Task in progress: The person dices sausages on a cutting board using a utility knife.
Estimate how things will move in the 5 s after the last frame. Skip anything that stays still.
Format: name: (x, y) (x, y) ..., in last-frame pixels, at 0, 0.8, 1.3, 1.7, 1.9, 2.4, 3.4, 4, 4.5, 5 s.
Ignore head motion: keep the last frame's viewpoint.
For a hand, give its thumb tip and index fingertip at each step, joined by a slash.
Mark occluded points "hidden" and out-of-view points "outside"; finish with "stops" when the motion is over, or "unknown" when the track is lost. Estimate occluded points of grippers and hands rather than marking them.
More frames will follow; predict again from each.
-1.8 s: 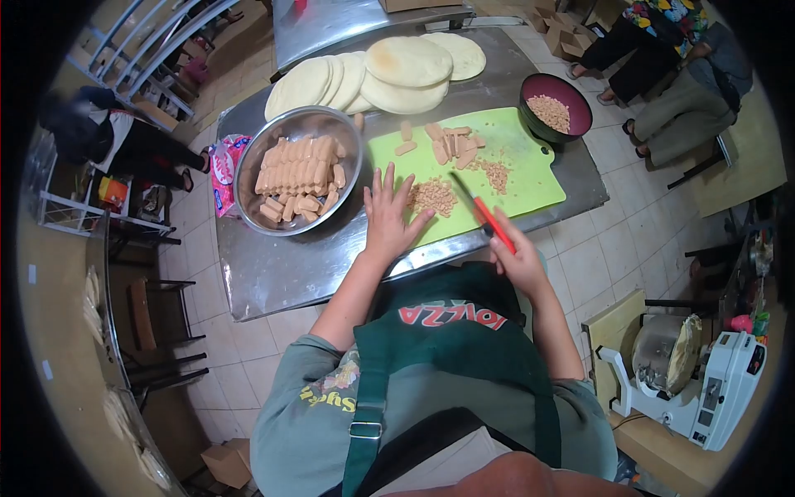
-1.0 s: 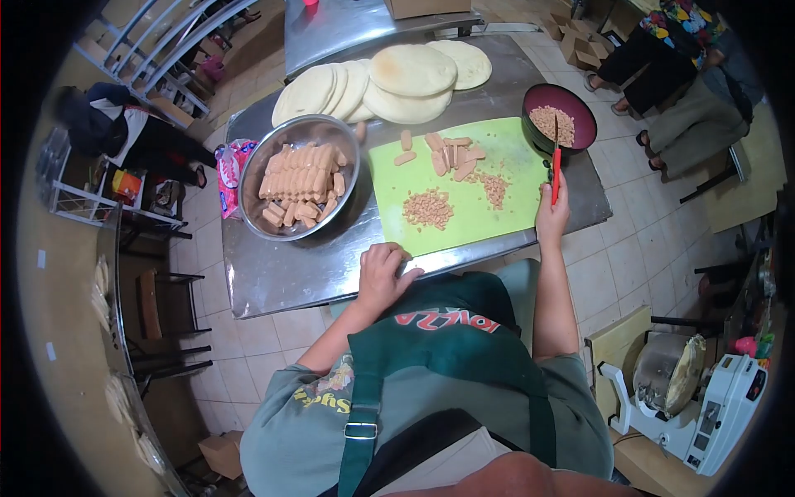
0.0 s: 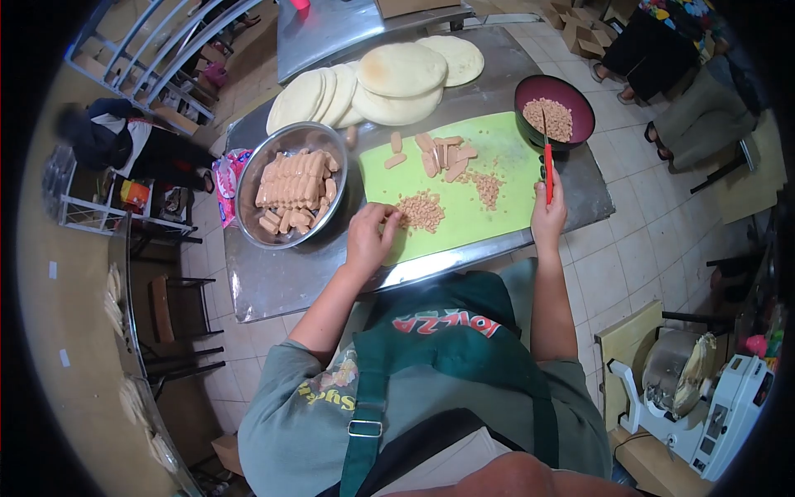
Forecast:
pile of diced sausage: (421, 211) (428, 212) (480, 190) (505, 180) (503, 180) stops
left hand: (397, 217)/(393, 217) (444, 235)/(415, 184) (485, 216)/(475, 186) (516, 182)/(505, 153) (520, 162)/(512, 141) (505, 146)/(514, 122) (500, 150)/(502, 142) (454, 141)/(455, 139) (442, 158)/(433, 148) (432, 155)/(418, 135)

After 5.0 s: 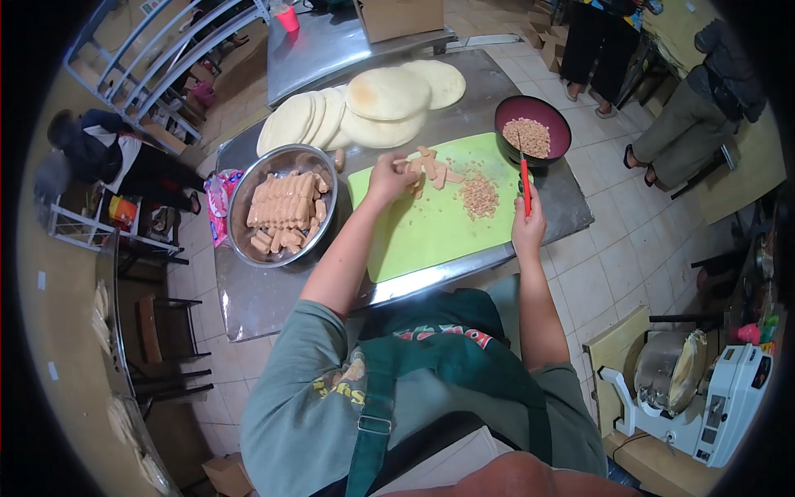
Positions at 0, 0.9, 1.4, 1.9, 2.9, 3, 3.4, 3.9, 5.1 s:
red utility knife: (524, 176) (524, 181) (435, 232) (409, 232) (418, 251) (419, 246) (404, 228) stops
sausage piece: (405, 173) (393, 208) (394, 212) stops
left hand: (418, 176)/(404, 157) (393, 205)/(381, 190) (395, 211)/(384, 210) (394, 214)/(387, 213) (392, 221)/(388, 222) stops
right hand: (519, 200)/(527, 184) (519, 202)/(526, 186) (442, 259)/(440, 230) (420, 254)/(417, 225) (439, 285)/(432, 254) (436, 280)/(430, 247) (419, 260)/(414, 228) (416, 257)/(406, 225) (419, 267)/(408, 234)

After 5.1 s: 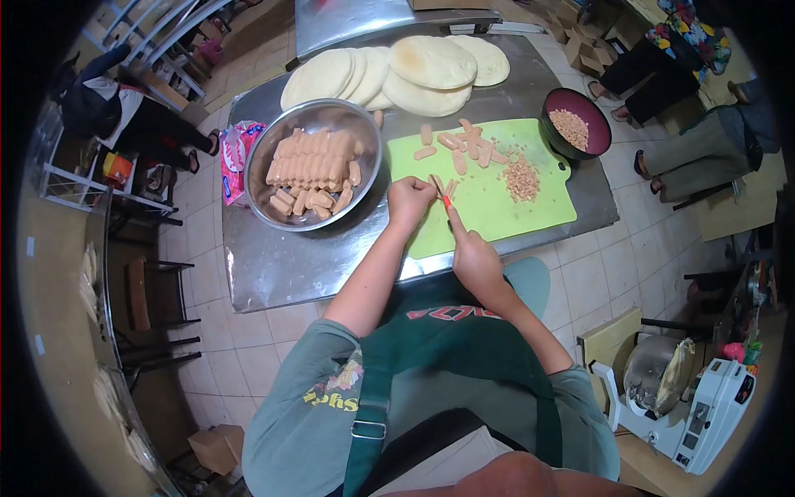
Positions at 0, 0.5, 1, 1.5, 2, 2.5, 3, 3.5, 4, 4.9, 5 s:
red utility knife: (446, 201) (443, 200) (455, 222) (458, 219) (460, 215) (456, 227) (445, 215) (433, 211) (431, 210) (496, 217) (503, 215)
left hand: (433, 192)/(429, 194) (432, 193)/(428, 194) (432, 193)/(427, 192) (437, 208)/(431, 201) (439, 192)/(442, 191) (421, 199)/(408, 186) (415, 201)/(407, 193) (415, 204)/(408, 198) (417, 203)/(410, 203) (431, 188)/(415, 182) (447, 183)/(428, 183)
right hand: (461, 243)/(453, 208) (458, 243)/(448, 203) (471, 268)/(462, 229) (469, 248)/(467, 219) (467, 245)/(467, 216) (471, 251)/(468, 222) (460, 247)/(456, 217) (445, 241)/(442, 209) (443, 242)/(440, 209) (501, 245)/(500, 215) (509, 242)/(509, 213)

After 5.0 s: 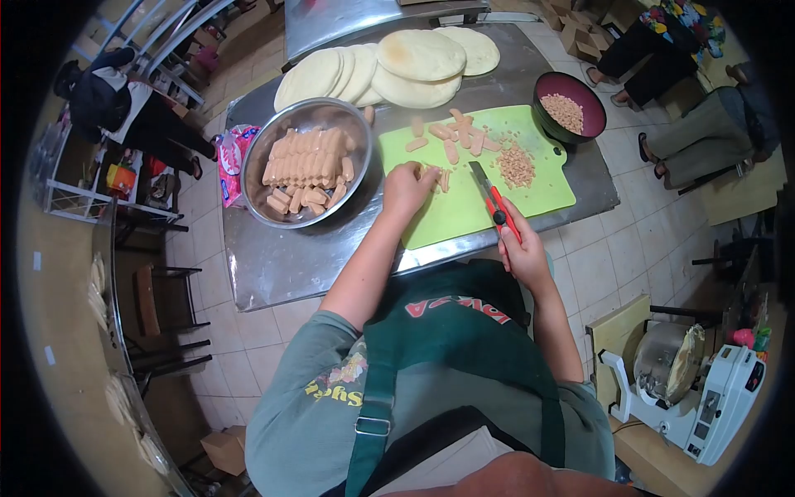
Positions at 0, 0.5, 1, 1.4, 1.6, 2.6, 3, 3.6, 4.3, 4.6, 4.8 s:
red utility knife: (496, 203) (509, 205) (512, 205) (508, 202) (511, 204) (450, 219) (447, 212) (431, 203) (432, 205) (446, 229) (444, 216)
sausage piece: (451, 150) (451, 150) (451, 150) (451, 150) (453, 150) (416, 195) stops
left hand: (439, 173)/(421, 174) (453, 188)/(450, 177) (434, 161)/(433, 159) (441, 163)/(445, 159) (447, 157)/(456, 149) (417, 197)/(408, 189) (409, 193)/(402, 187) (412, 190)/(407, 190) stops
right hand: (503, 229)/(502, 200) (516, 231)/(515, 203) (517, 233)/(518, 204) (515, 231)/(514, 201) (516, 232)/(516, 203) (467, 246)/(459, 217) (466, 244)/(459, 216) (450, 241)/(442, 209) (451, 251)/(439, 210) (468, 274)/(455, 235) (463, 260)/(453, 221)

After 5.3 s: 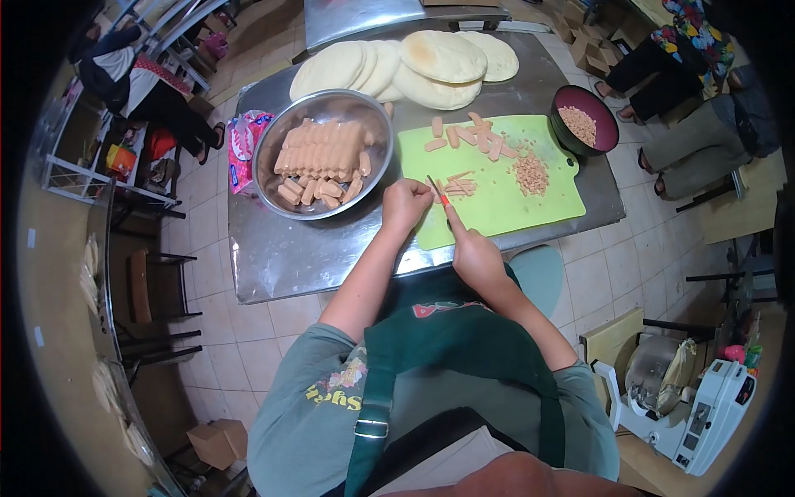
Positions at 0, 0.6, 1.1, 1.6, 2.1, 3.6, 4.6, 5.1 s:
red utility knife: (445, 201) (457, 226) (464, 237) (472, 244) (480, 245) (450, 214) (540, 217) (571, 173)
sausage piece: (436, 190) (438, 195) (442, 201) (444, 203) (444, 204) (452, 192) stops
left hand: (432, 195)/(426, 193) (433, 201)/(430, 199) (435, 211)/(432, 203) (443, 218)/(442, 215) (426, 205)/(425, 197) (434, 204)/(428, 201) (448, 188)/(441, 166) (436, 210)/(442, 183)
right hand: (462, 247)/(452, 206) (475, 273)/(464, 234) (483, 280)/(472, 244) (490, 281)/(480, 249) (500, 274)/(492, 245) (468, 253)/(460, 217) (543, 249)/(543, 218) (570, 196)/(568, 170)

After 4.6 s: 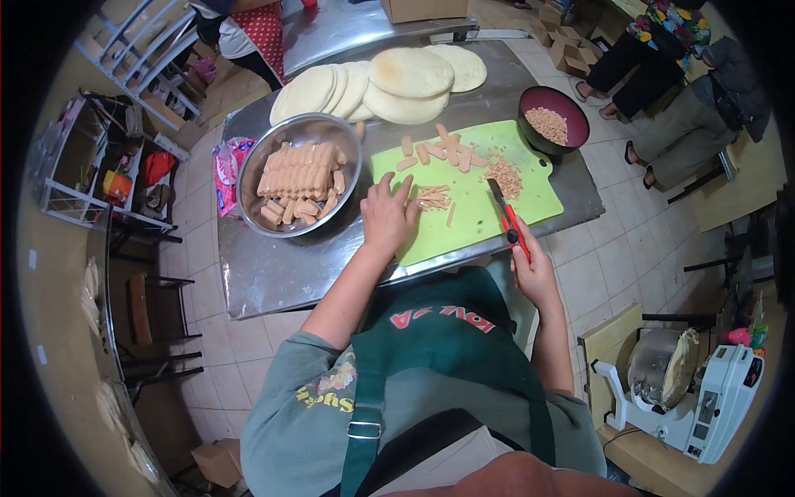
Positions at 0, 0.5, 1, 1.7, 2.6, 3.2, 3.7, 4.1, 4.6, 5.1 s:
red utility knife: (508, 219) (541, 173) (536, 174) (536, 174) (536, 174) (522, 166) (538, 170) (510, 206) (485, 216) (472, 216)
left hand: (415, 199)/(407, 178) (406, 221)/(410, 194) (406, 212)/(402, 195) (407, 214)/(407, 195) (420, 209)/(426, 180) (448, 211)/(442, 178) (441, 205)/(439, 187) (444, 211)/(437, 186) (432, 210)/(429, 187) (438, 207)/(436, 188)
right hand: (514, 251)/(513, 220) (543, 197)/(539, 171) (521, 442)/(480, 447) (526, 427)/(495, 436) (504, 409)/(479, 394) (534, 200)/(535, 174) (546, 196)/(549, 174) (513, 245)/(510, 218) (498, 237)/(504, 216) (485, 249)/(487, 222)

